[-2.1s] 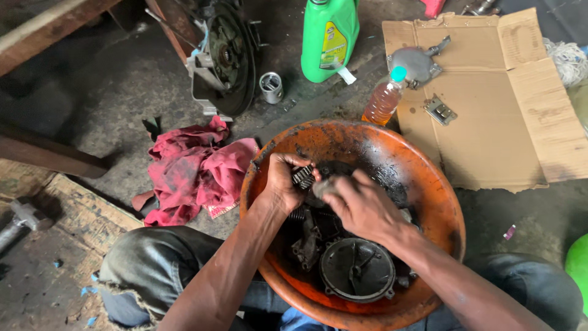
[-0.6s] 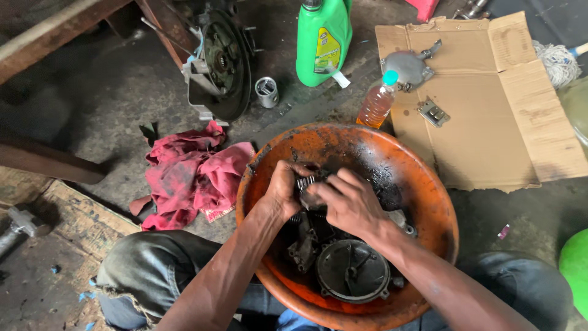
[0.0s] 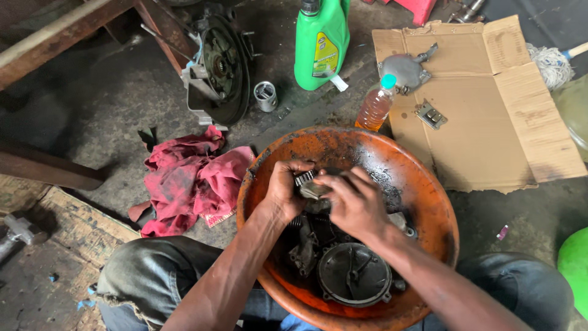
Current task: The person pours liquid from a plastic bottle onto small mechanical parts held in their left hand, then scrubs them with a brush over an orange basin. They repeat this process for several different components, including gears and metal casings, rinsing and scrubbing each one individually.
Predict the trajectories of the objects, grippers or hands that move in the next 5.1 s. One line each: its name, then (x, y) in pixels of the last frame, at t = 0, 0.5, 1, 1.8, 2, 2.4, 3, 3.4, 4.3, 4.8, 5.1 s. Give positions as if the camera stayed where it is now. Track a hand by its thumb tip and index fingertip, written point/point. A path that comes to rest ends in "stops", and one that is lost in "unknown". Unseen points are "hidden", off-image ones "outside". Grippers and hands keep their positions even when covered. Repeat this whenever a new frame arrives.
small worn scrubbing brush: (313, 190) (310, 190) (348, 176) (305, 188) (307, 187) (319, 194) (346, 174) (326, 169) (314, 191) (351, 176) (351, 163)
left hand: (307, 165)/(313, 164) (303, 166)/(307, 163) (282, 154)/(301, 167) (302, 166)/(305, 169) (302, 170)/(303, 172) (310, 173)/(312, 175) (298, 161)/(303, 163) (303, 163)/(308, 157) (312, 165)/(308, 156) (305, 171)/(309, 165) (301, 166)/(308, 161)
right hand: (334, 193)/(320, 185) (336, 196)/(326, 180) (357, 181)/(355, 173) (314, 195)/(314, 186) (326, 195)/(316, 178) (339, 190)/(321, 186) (355, 183)/(347, 175) (341, 173)/(332, 162) (340, 189)/(321, 179) (357, 185)/(352, 175) (353, 169)/(352, 157)

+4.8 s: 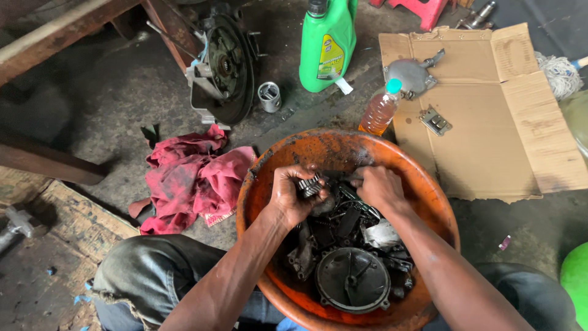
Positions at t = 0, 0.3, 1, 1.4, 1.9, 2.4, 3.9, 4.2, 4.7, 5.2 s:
small worn scrubbing brush: (354, 179) (354, 166) (310, 189) (318, 188) (311, 193) (350, 174) (357, 160) (348, 175) (314, 190) (312, 190)
left hand: (308, 172)/(311, 166) (304, 167)/(311, 162) (309, 168)/(309, 161) (311, 169)/(310, 164) (304, 167)/(306, 167) (302, 153)/(310, 163) (310, 166)/(309, 168) (310, 168)/(314, 163) (310, 166)/(311, 161) (310, 172)/(310, 166)
right hand: (359, 188)/(354, 178) (356, 172)/(356, 160) (332, 189)/(314, 180) (336, 188)/(318, 179) (333, 193)/(315, 184) (355, 185)/(345, 172) (362, 167)/(355, 154) (356, 185)/(347, 176) (342, 183)/(322, 177) (341, 186)/(318, 179)

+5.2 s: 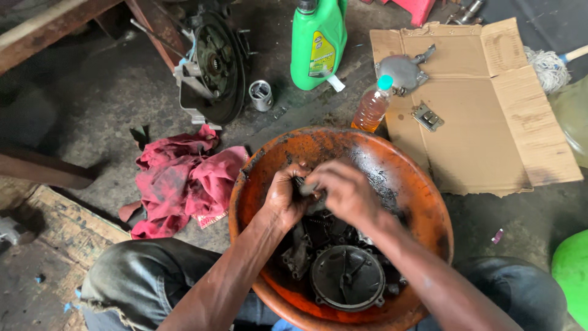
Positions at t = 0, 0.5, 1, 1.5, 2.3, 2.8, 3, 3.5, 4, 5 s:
small metal gear: (299, 183) (305, 180) (301, 174) (302, 172) (312, 171) (301, 171) (297, 171) (305, 170) (300, 172) (298, 179)
small worn scrubbing brush: (308, 188) (317, 177) (347, 174) (324, 160) (325, 183) (308, 171) (316, 179) (351, 170) (305, 173) (341, 173)
left hand: (305, 170)/(305, 164) (305, 169)/(307, 165) (288, 157)/(318, 161) (284, 161)/(307, 165) (294, 161)/(303, 163) (296, 165)/(318, 173) (286, 160)/(307, 168) (293, 163)/(314, 163) (297, 155)/(307, 160) (297, 163)/(309, 166)
right hand: (338, 184)/(314, 177) (341, 175)/(320, 168) (354, 184)/(348, 176) (322, 171)/(333, 159) (329, 181)/(331, 174) (315, 185)/(320, 177) (328, 185)/(321, 173) (360, 186)/(356, 173) (318, 181)/(321, 173) (355, 185)/(351, 172)

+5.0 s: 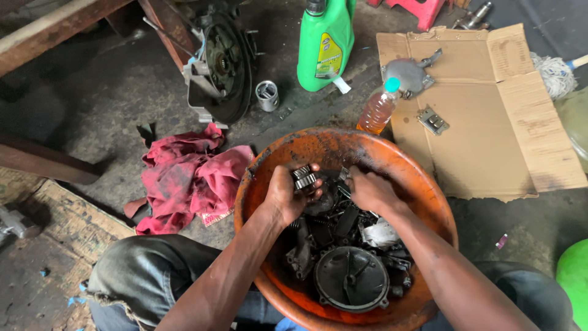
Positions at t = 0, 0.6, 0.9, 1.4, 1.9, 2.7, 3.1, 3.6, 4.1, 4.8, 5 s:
small metal gear: (303, 178) (303, 181) (305, 181) (304, 184) (303, 188) (304, 191) (310, 196) (302, 192) (304, 183) (315, 193) (313, 193)
small worn scrubbing brush: (345, 174) (304, 194) (308, 195) (308, 193) (350, 174) (309, 200) (322, 182) (350, 164) (349, 164) (318, 180) (316, 182)
left hand: (302, 162)/(314, 166) (298, 165)/(307, 166) (303, 166)/(310, 168) (303, 158)/(310, 170) (294, 153)/(306, 165) (303, 162)/(309, 170) (303, 160)/(311, 170) (295, 166)/(305, 166) (301, 152)/(306, 163) (314, 155)/(318, 171) (315, 156)/(317, 168)
right hand: (359, 186)/(356, 173) (333, 188)/(312, 179) (342, 189)/(321, 177) (338, 188)/(319, 180) (360, 182)/(354, 173) (342, 193)/(320, 183) (347, 185)/(325, 173) (362, 173)/(361, 168) (356, 168)/(354, 164) (346, 186)/(331, 170) (347, 182)/(331, 171)

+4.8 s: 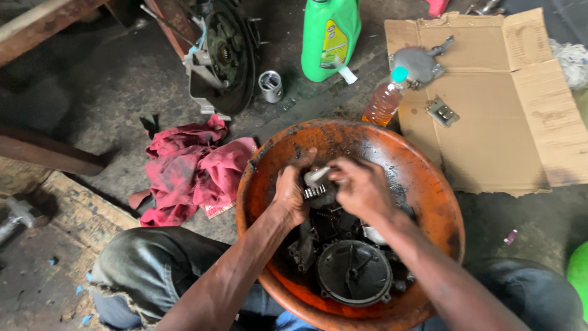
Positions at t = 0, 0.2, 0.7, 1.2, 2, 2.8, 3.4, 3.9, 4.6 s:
small metal gear: (314, 188) (313, 189) (306, 182) (308, 175) (307, 169) (313, 162) (316, 175) (315, 175) (322, 174)
small worn scrubbing brush: (317, 176) (316, 177) (360, 161) (318, 160) (310, 182) (353, 196) (345, 201) stops
clear plastic bottle of orange liquid with teal cap: (385, 99) (385, 99) (385, 99) (385, 99) (385, 99) (385, 99) (385, 99) (388, 106) (430, 135)
left hand: (313, 150)/(318, 165) (314, 151)/(316, 163) (298, 148)/(312, 165) (299, 156)/(316, 157) (303, 159)/(316, 157) (323, 163)/(315, 153) (330, 177)/(318, 160) (323, 167)/(313, 172) (338, 188)/(314, 148)
right hand: (347, 181)/(330, 165) (347, 177)/(330, 165) (367, 170)/(361, 160) (326, 169)/(322, 163) (333, 182)/(317, 171) (360, 192)/(353, 190) (403, 122)/(395, 116) (401, 95)/(390, 95) (394, 159)/(413, 125)

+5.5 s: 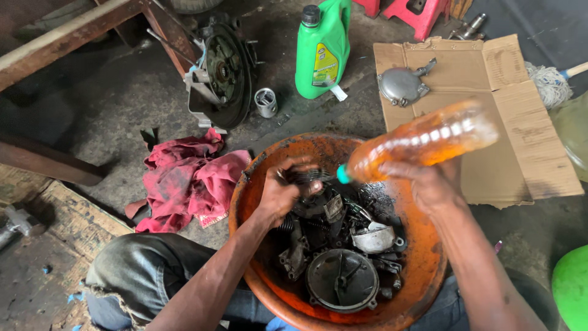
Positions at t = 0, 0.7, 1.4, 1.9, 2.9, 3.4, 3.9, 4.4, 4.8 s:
clear plastic bottle of orange liquid with teal cap: (418, 143) (415, 142) (408, 146) (397, 150) (405, 150) (411, 146) (420, 139) (410, 143) (402, 149)
left hand: (319, 187)/(313, 161) (307, 167)/(309, 174) (305, 168)/(307, 173) (306, 169)/(308, 174) (299, 170)/(308, 175) (294, 181)/(313, 174) (298, 173)/(314, 170) (302, 170)/(317, 168) (302, 169)/(315, 167)
right hand: (389, 164)/(404, 134) (379, 172)/(401, 138) (373, 174)/(393, 139) (364, 175)/(382, 140) (375, 175)/(391, 140) (380, 167)/(397, 139) (384, 160)/(400, 132) (375, 171)/(390, 140) (373, 173)/(389, 139)

